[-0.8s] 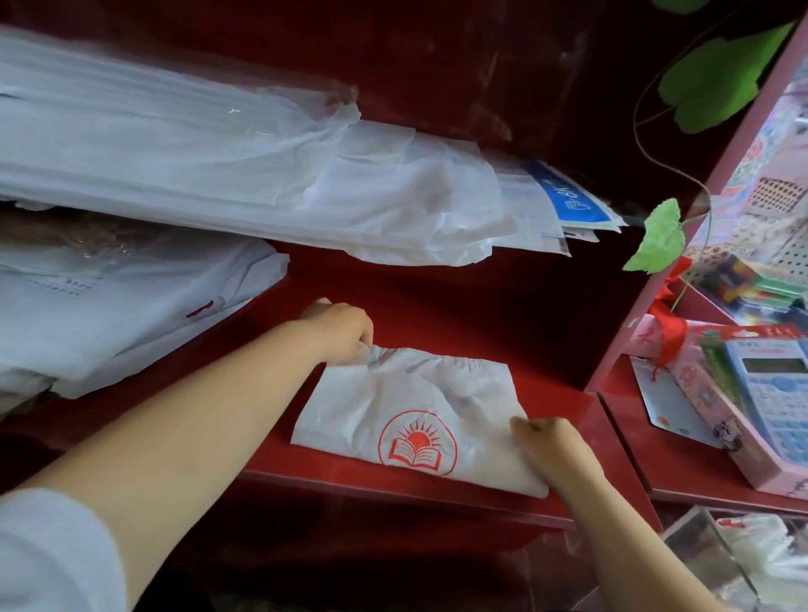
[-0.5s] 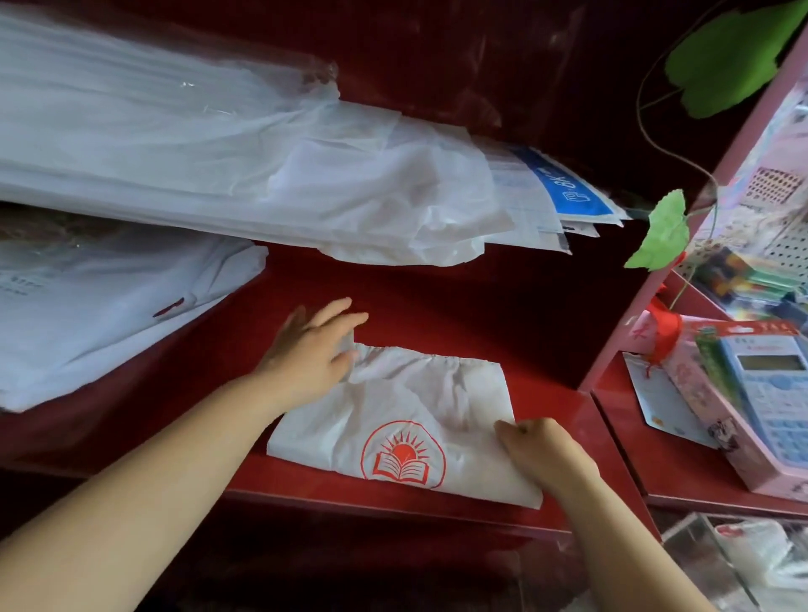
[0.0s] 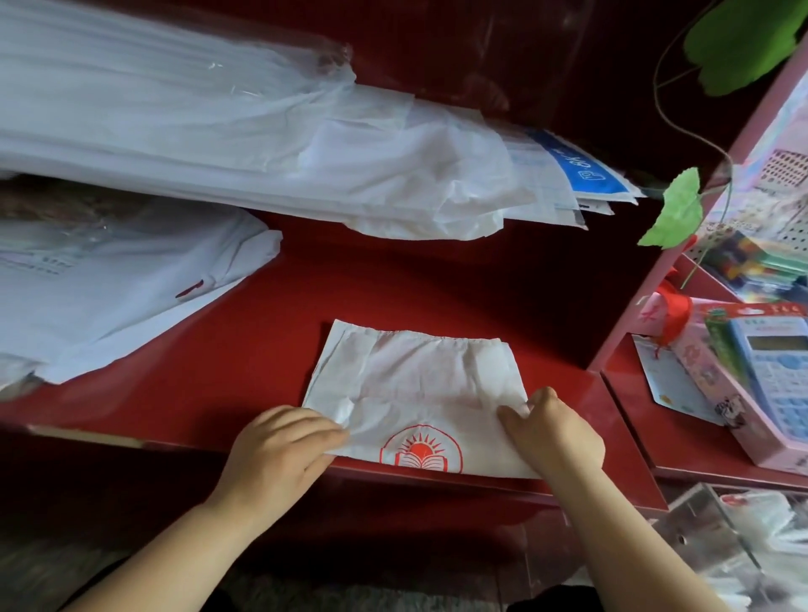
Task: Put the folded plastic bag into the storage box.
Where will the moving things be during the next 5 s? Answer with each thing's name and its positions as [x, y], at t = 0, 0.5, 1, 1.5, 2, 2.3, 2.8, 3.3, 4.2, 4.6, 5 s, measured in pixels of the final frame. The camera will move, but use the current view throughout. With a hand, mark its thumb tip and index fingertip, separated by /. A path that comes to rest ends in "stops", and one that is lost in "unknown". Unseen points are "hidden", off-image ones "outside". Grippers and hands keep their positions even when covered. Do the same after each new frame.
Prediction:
white plastic bag with red print: [417, 404] [415, 418] [418, 442] [415, 408] [395, 402] [393, 403] [388, 415] [388, 428] [420, 429] [422, 391] [396, 391]
left hand: [332, 444]/[342, 439] [342, 470]/[341, 465] [292, 484]/[345, 458] [306, 406]/[276, 450] [287, 391]/[269, 379] [289, 402]/[296, 360] [348, 421]/[349, 359] [339, 508]/[331, 421] [420, 516]/[429, 437] [385, 412]/[374, 412] [371, 431]/[359, 403]
right hand: [507, 397]/[532, 398] [489, 513]/[487, 435] [530, 503]/[503, 450] [515, 411]/[526, 441] [506, 371]/[505, 377] [496, 374]/[499, 384] [405, 394]/[409, 372] [457, 389]/[463, 352] [443, 472]/[434, 466] [446, 386]/[471, 421] [409, 375]/[428, 392]

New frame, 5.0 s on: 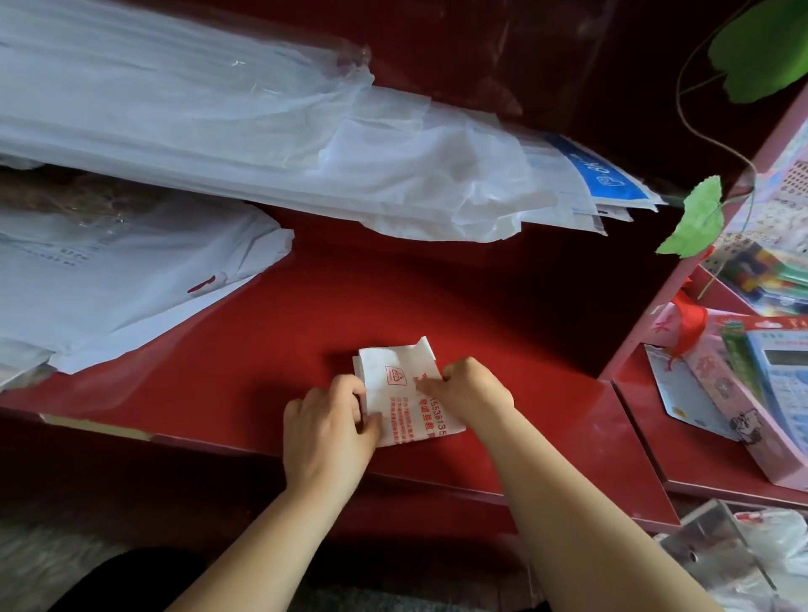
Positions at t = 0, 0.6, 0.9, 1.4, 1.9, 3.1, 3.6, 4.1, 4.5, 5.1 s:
white plastic bag with red print: [404, 394] [409, 413] [424, 457] [433, 434] [438, 431] [691, 606] outside outside outside outside
left hand: [378, 432]/[367, 404] [407, 497]/[395, 437] [378, 509]/[401, 472] [394, 405]/[381, 391] [403, 416]/[403, 396] [659, 573]/[714, 592] outside outside outside outside
right hand: [418, 377]/[436, 396] [404, 430]/[422, 387] [442, 516]/[440, 447] [473, 421]/[484, 420] [486, 410]/[484, 411] outside outside outside outside outside

